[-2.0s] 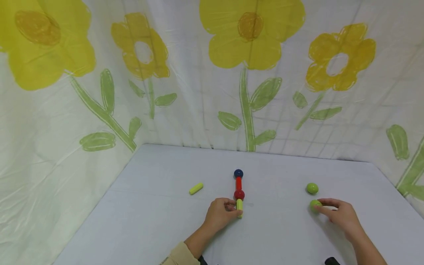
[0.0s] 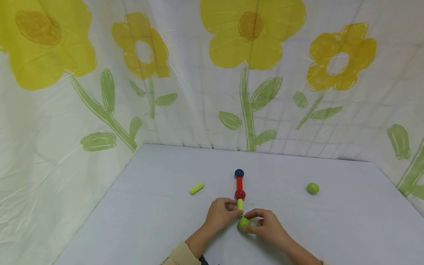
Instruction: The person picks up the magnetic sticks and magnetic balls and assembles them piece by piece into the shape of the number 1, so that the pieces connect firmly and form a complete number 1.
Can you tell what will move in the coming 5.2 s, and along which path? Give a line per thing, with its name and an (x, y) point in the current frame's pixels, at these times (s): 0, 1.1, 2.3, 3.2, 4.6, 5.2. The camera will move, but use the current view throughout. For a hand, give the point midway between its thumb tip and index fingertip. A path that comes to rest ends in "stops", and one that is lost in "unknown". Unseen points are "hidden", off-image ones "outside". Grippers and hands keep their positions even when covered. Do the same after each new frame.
left hand: (237, 209) (237, 208) (238, 208) (236, 204) (194, 184) (194, 186)

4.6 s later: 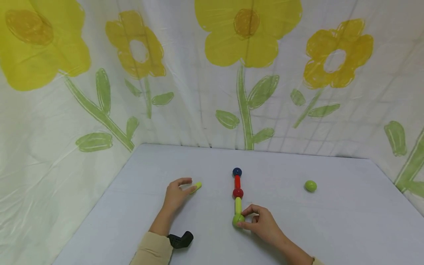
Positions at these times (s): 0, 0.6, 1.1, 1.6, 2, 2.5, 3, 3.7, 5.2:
green magnetic ball: (239, 220) (239, 221) (238, 220) (238, 220) (239, 220) (238, 220) (238, 220) (238, 220) (236, 203)
yellow-green magnetic stick: (195, 188) (195, 188) (195, 188) (195, 187) (193, 183) (194, 182) (197, 184) (199, 187) (212, 190)
blue, red and yellow magnetic chain: (238, 190) (238, 190) (238, 190) (238, 190) (238, 190) (238, 190) (238, 190) (237, 189) (236, 177)
left hand: (191, 183) (192, 185) (193, 187) (192, 187) (190, 183) (191, 183) (195, 184) (197, 185) (210, 189)
right hand: (236, 221) (237, 221) (237, 221) (237, 221) (237, 221) (237, 221) (237, 221) (237, 220) (235, 203)

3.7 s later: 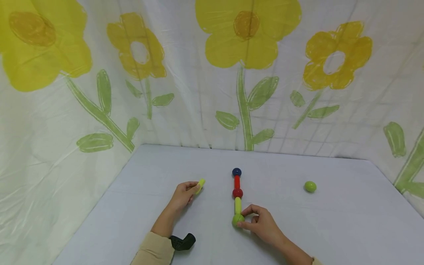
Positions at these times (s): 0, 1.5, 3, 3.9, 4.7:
green magnetic ball: (238, 220) (236, 204) (236, 200) stops
yellow-green magnetic stick: (199, 187) (212, 191) (227, 211) (230, 212) (235, 214)
blue, red and yellow magnetic chain: (237, 190) (236, 177) stops
left hand: (197, 186) (209, 190) (224, 210) (228, 212) (233, 213)
right hand: (236, 221) (235, 204) stops

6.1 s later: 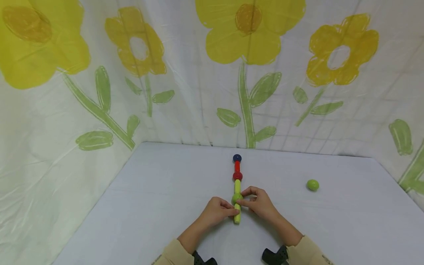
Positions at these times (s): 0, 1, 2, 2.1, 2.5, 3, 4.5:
right hand: (236, 199) (269, 179) (303, 170) (306, 171) (313, 175) (314, 180) (311, 187)

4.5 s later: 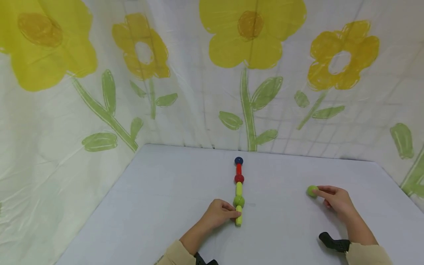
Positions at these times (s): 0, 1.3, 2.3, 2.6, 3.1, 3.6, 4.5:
green magnetic ball: (313, 191) (289, 204) (256, 227) (249, 233) (241, 238) (237, 236) (239, 231)
right hand: (313, 190) (287, 202) (253, 225) (247, 230) (238, 234) (234, 233) (237, 228)

